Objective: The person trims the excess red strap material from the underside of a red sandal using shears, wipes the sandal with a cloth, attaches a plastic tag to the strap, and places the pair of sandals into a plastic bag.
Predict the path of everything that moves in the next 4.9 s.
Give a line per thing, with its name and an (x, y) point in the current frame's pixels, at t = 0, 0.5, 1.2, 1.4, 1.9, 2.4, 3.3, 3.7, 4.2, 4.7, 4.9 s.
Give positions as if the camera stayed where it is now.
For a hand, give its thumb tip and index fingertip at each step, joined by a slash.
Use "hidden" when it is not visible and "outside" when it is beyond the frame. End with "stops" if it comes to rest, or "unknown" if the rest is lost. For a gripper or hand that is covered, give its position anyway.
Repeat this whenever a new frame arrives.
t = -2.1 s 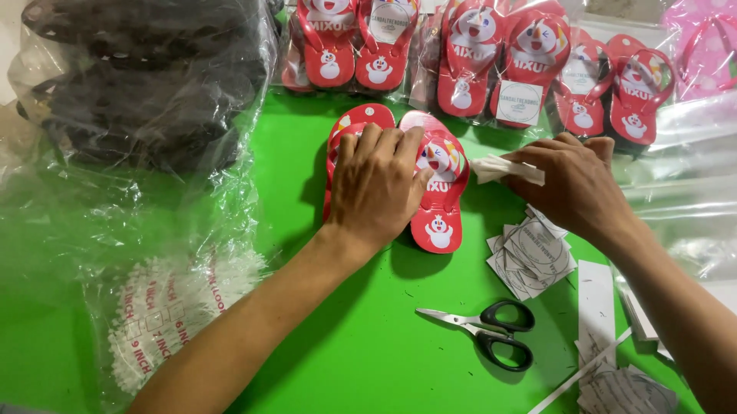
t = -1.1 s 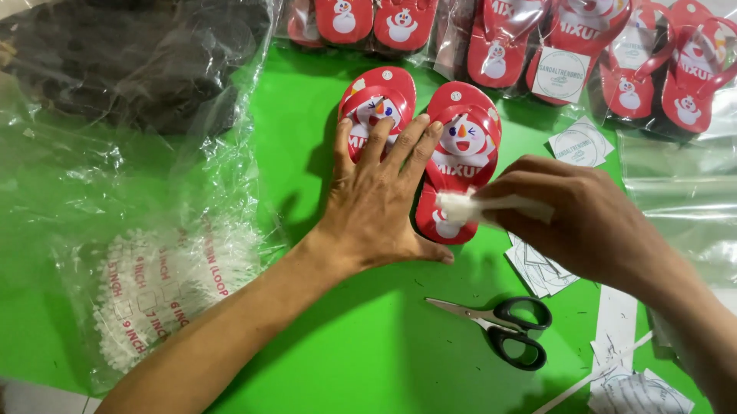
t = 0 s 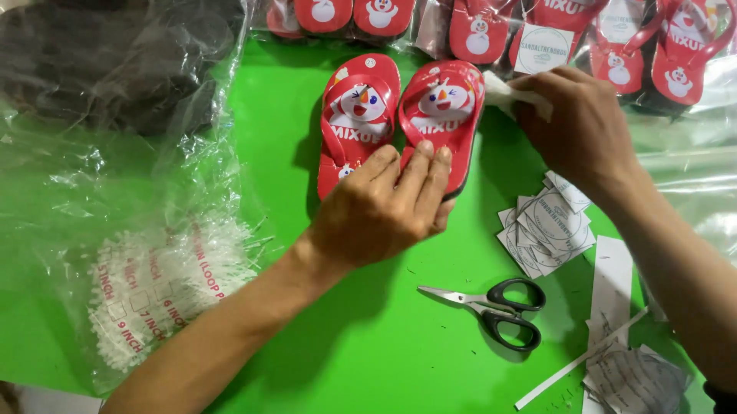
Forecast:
red snowman flip-flop: (358, 131) (358, 131) (358, 131) (359, 130) (348, 60) (352, 92) (358, 131) (366, 154) (370, 167) (374, 218) (372, 214)
red snowman flip-flop: (440, 129) (435, 113) (448, 144) (443, 146) (443, 146) (443, 146) (443, 146) (443, 146) (444, 159) (451, 215) (452, 216)
white cloth: (509, 95) (376, 297) (459, 366) (415, 268) (361, 166) (353, 347) (467, 335) (479, 384) (500, 364) stops
left hand: (451, 197)/(446, 150) (440, 168)/(436, 128) (449, 225)/(434, 183) (399, 150)/(353, 83) (372, 62)/(334, 59) unknown
right hand: (515, 109)/(513, 83) (407, 303)/(381, 290) (476, 357)/(456, 356) (445, 283)/(420, 271) (358, 175)/(358, 169) (366, 342)/(345, 334) (491, 341)/(459, 328) (498, 396)/(465, 369) (454, 177)/(453, 105) (471, 246)/(464, 163) (461, 234)/(458, 177)

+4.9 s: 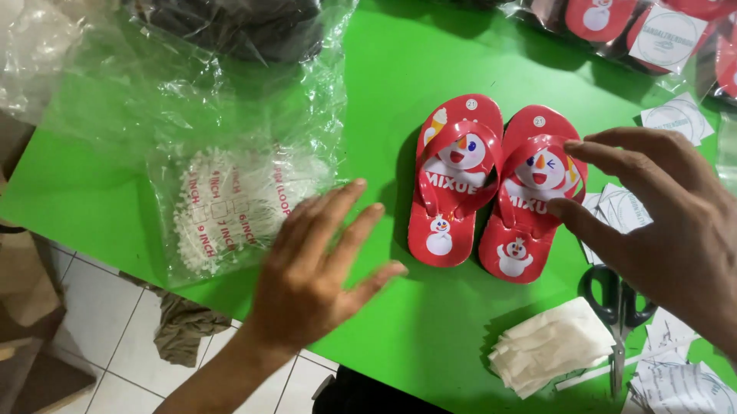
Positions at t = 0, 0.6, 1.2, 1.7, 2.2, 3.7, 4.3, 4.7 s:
thin white plastic loop tag: hidden hidden (335, 161) (365, 174) (368, 184) (563, 227) (488, 179) (492, 223)
left hand: (403, 271)/(375, 207) (283, 202)/(261, 153) (280, 200)/(255, 154) (281, 198)/(252, 153) (333, 239)/(272, 155) (554, 217)/(560, 191) (506, 195)/(512, 167) (511, 227)/(511, 196)
right hand: (550, 209)/(566, 149) (345, 171)/(368, 179) (338, 158)/(360, 174) (388, 153)/(399, 171) (381, 177)/(386, 187) (611, 266)/(607, 266) (639, 301)/(609, 279) (643, 304)/(602, 288)

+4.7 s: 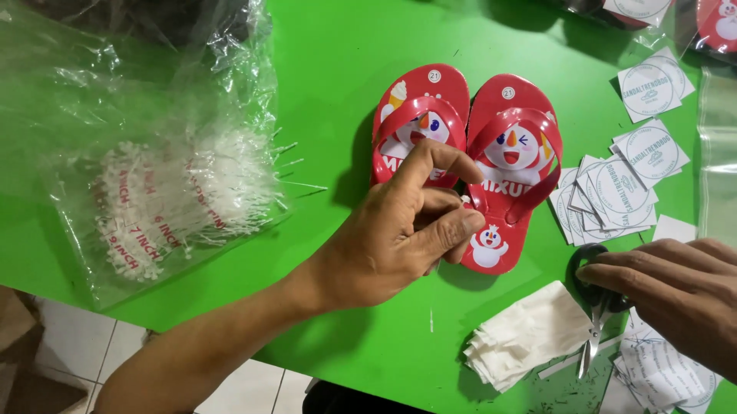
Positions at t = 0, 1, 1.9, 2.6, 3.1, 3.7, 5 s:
black-handled scissors: (601, 308) (643, 269) (550, 249) (535, 257) (554, 248) (561, 234) (560, 272)
thin white plastic loop tag: (458, 219) (476, 244) (520, 259) (506, 263) (516, 254) (527, 236) (513, 233)
left hand: (478, 222)/(477, 186) (496, 258)/(495, 224) (535, 277)/(533, 213) (513, 280)/(526, 212) (532, 264)/(516, 221) (522, 242)/(511, 240) (512, 217)/(503, 219)
right hand: (628, 281)/(585, 267) (615, 305)/(621, 235) (530, 259)/(554, 218) (515, 271)/(529, 229) (525, 259)/(551, 220) (523, 256)/(555, 203) (556, 298)/(564, 246)

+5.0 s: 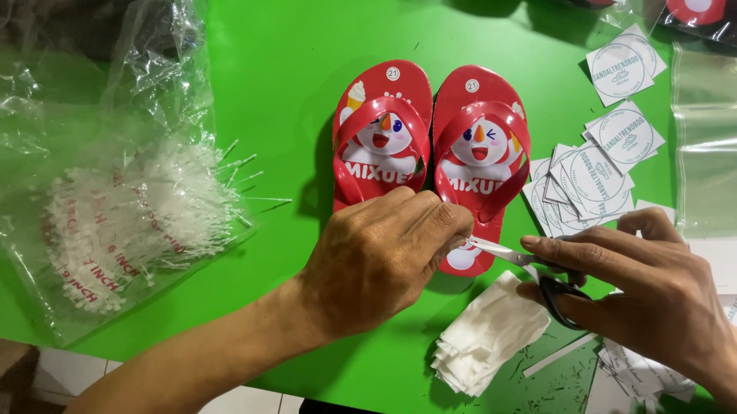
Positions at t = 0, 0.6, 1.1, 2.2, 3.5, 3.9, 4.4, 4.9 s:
black-handled scissors: (533, 267) (529, 283) (535, 267) (537, 276) (532, 278) (534, 272) (534, 274) (536, 261)
left hand: (466, 223)/(458, 225) (469, 228)/(460, 229) (459, 229)/(453, 232) (464, 238)/(452, 244) (462, 240)/(462, 243) (462, 237)/(455, 239) (467, 239)/(454, 236) (453, 218)/(451, 227)
right hand: (528, 295)/(531, 243) (529, 300)/(528, 257) (523, 297)/(531, 247) (519, 306)/(529, 261) (531, 300)/(532, 257) (523, 306)/(529, 258) (522, 316)/(526, 259) (528, 285)/(535, 243)

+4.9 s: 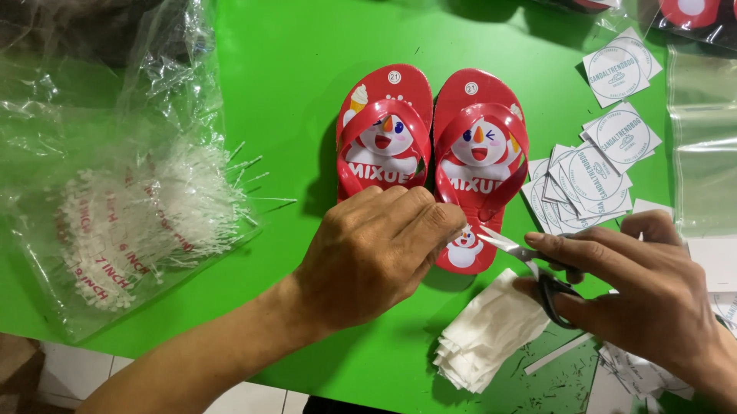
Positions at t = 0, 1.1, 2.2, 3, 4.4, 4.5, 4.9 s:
black-handled scissors: (534, 260) (528, 273) (529, 275) (531, 272) stops
thin white plastic loop tag: (466, 229) (465, 243) (472, 246) (476, 241) (473, 233) stops
left hand: (452, 216)/(450, 224) (456, 237)/(462, 230) (466, 242)/(467, 241) (468, 237)/(464, 237) (466, 232)/(451, 240) stops
right hand: (528, 283)/(534, 242) (531, 287)/(528, 248) (524, 301)/(530, 256) (519, 296)/(525, 254) (518, 294)/(531, 254) (527, 288)/(533, 252) (539, 288)/(534, 251)

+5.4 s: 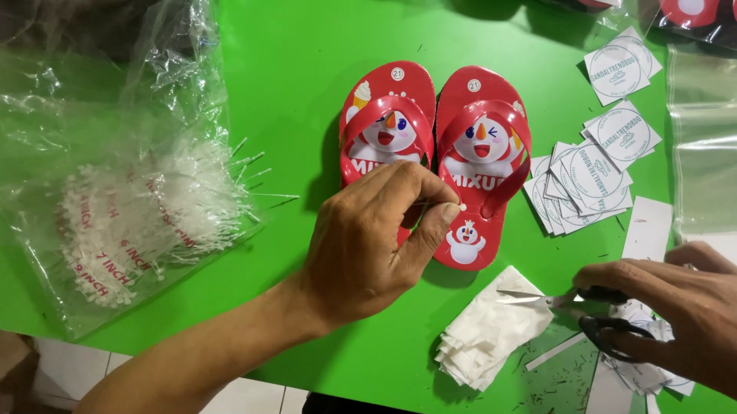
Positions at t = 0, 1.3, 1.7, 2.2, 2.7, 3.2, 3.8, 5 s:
thin white plastic loop tag: (459, 207) (444, 153) (450, 146) hidden hidden hidden hidden (452, 169)
left hand: (453, 206)/(443, 210) (409, 156)/(401, 152) (403, 163)/(399, 157) (406, 161)/(407, 150) (407, 160)/(406, 155) (406, 153)/(409, 155) (382, 130)/(389, 133) (448, 161)/(442, 161)
right hand: (606, 336)/(582, 276) (594, 171)/(607, 169) (596, 173)/(601, 177) (569, 176)/(584, 197) (533, 195)/(561, 212) (498, 185)/(512, 186) (506, 166)/(512, 172) (460, 171)/(462, 172)

